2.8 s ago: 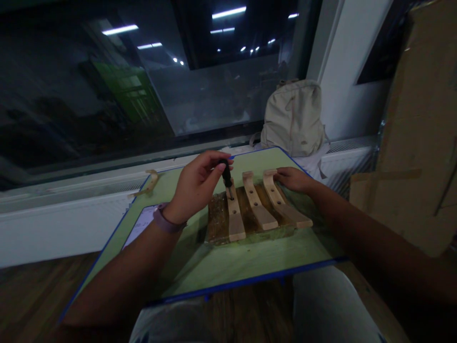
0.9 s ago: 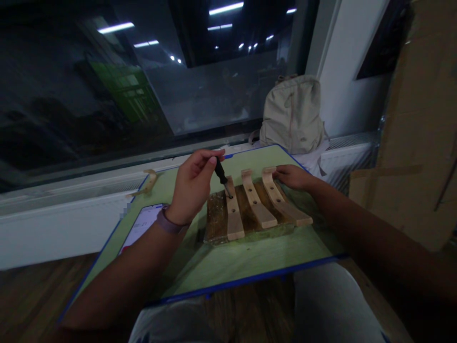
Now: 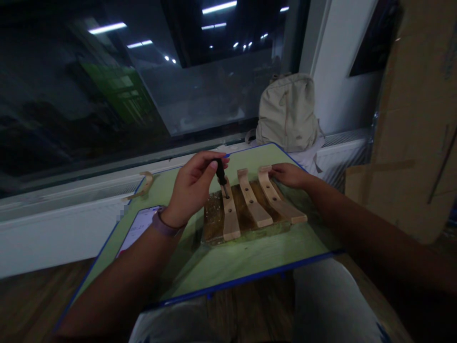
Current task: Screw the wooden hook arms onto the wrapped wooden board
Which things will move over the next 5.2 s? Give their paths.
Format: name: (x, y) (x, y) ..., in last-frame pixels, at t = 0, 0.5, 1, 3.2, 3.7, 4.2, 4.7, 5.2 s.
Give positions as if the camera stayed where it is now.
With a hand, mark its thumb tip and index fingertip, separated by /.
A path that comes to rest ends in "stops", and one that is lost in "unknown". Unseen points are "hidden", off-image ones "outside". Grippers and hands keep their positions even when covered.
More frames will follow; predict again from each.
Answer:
left hand: (222, 162)/(226, 154) (222, 166)/(222, 158) (223, 163)/(217, 158) (222, 165)/(221, 161) (217, 161)/(214, 158) (219, 162)/(220, 156) (221, 165)/(221, 159) (225, 167)/(222, 155)

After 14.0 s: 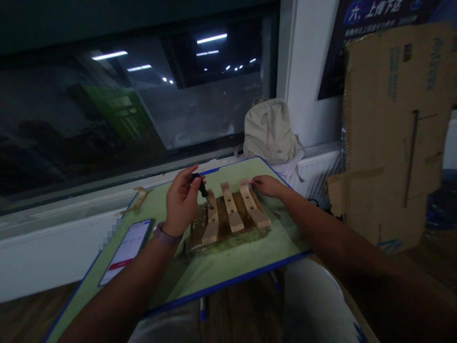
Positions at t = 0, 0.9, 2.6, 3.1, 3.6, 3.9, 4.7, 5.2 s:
left hand: (201, 177)/(199, 168) (204, 187)/(195, 178) (197, 188)/(191, 175) (201, 189)/(192, 177) (197, 187)/(189, 176) (199, 189)/(191, 179) (200, 190)/(193, 179) (206, 185)/(202, 176)

